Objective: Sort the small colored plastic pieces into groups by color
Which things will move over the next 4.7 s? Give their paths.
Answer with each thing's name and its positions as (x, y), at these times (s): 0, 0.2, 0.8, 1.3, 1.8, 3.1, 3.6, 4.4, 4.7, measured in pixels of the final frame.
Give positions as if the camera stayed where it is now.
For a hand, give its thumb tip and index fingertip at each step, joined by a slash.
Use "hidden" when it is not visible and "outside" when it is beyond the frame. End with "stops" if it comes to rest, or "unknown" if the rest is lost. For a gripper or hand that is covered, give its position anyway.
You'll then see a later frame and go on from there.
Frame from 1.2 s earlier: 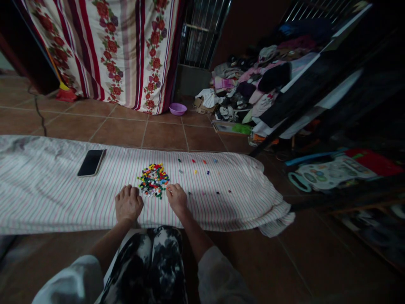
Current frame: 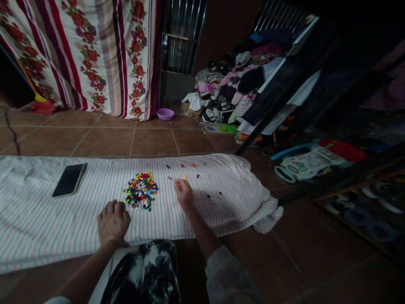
small orange plastic piece: (175, 182) (188, 174) (194, 166) stops
small dark green plastic piece: hidden hidden hidden hidden hidden (155, 197) (160, 188) (170, 165) (170, 166)
right hand: (177, 184)/(175, 182) (190, 176)/(188, 174) (196, 167)/(194, 168) (196, 167)/(194, 168) (193, 171)/(190, 169) (157, 200)/(155, 199) (163, 190)/(161, 188) (173, 166)/(171, 166) (173, 167)/(170, 166)

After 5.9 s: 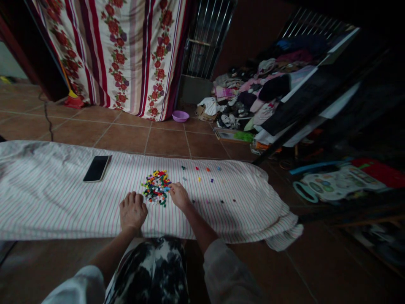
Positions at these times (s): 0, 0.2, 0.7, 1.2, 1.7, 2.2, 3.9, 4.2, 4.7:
small light blue plastic piece: hidden (165, 190) (165, 190) (165, 190) (166, 189) (167, 189) hidden (221, 169) (221, 169)

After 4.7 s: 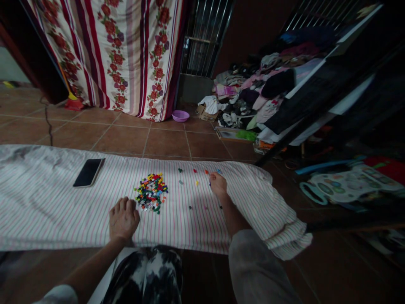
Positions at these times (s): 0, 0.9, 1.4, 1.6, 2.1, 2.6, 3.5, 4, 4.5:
small orange plastic piece: hidden (163, 200) (163, 202) (163, 201) (164, 200) (167, 200) (202, 176) (205, 174) (208, 173)
right hand: (213, 177)/(209, 175) (167, 200)/(163, 195) (166, 200)/(164, 197) (166, 199)/(164, 198) (166, 199)/(165, 197) (168, 199)/(166, 197) (202, 179)/(199, 176) unknown

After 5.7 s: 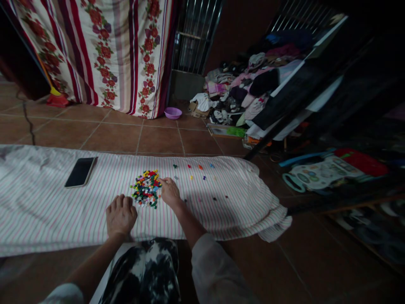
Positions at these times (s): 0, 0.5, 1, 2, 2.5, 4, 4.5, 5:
small beige plastic piece: hidden hidden hidden (154, 192) (165, 189) (216, 178) stops
right hand: (164, 188)/(157, 180) (164, 192)/(155, 184) (161, 193)/(156, 190) (156, 195)/(154, 195) (165, 193)/(162, 190) (220, 180)/(217, 177) (213, 180)/(210, 177) (161, 205)/(157, 202)

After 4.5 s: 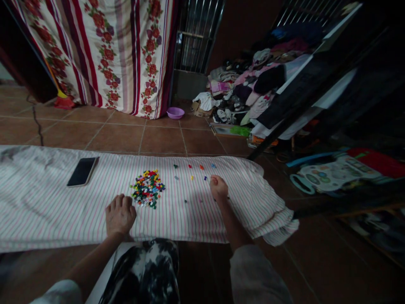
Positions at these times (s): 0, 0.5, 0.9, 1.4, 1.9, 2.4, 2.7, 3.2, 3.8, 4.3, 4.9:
small cream plastic piece: hidden hidden hidden hidden hidden (148, 205) (151, 202) (156, 203) (159, 201) (190, 190) (220, 182)
right hand: (214, 180)/(211, 177) (160, 205)/(156, 202) (155, 209)/(154, 205) (159, 207)/(153, 201) (151, 208)/(148, 204) (150, 204)/(150, 203) (151, 204)/(150, 202) (157, 203)/(155, 201) (160, 203)/(159, 199) (191, 194)/(189, 190) (222, 184)/(221, 181)

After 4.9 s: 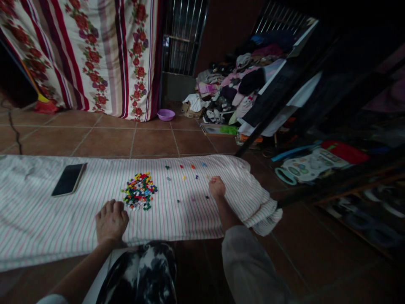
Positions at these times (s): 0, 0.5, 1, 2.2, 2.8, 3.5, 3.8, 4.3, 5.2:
small dark blue plastic piece: hidden hidden hidden (154, 193) (160, 190) (198, 179) stops
right hand: (213, 182)/(212, 179) (210, 179)/(208, 179) (205, 182)/(201, 181) (158, 193)/(156, 190) (163, 192)/(161, 190) (200, 181)/(198, 179) (201, 180)/(198, 178) unknown

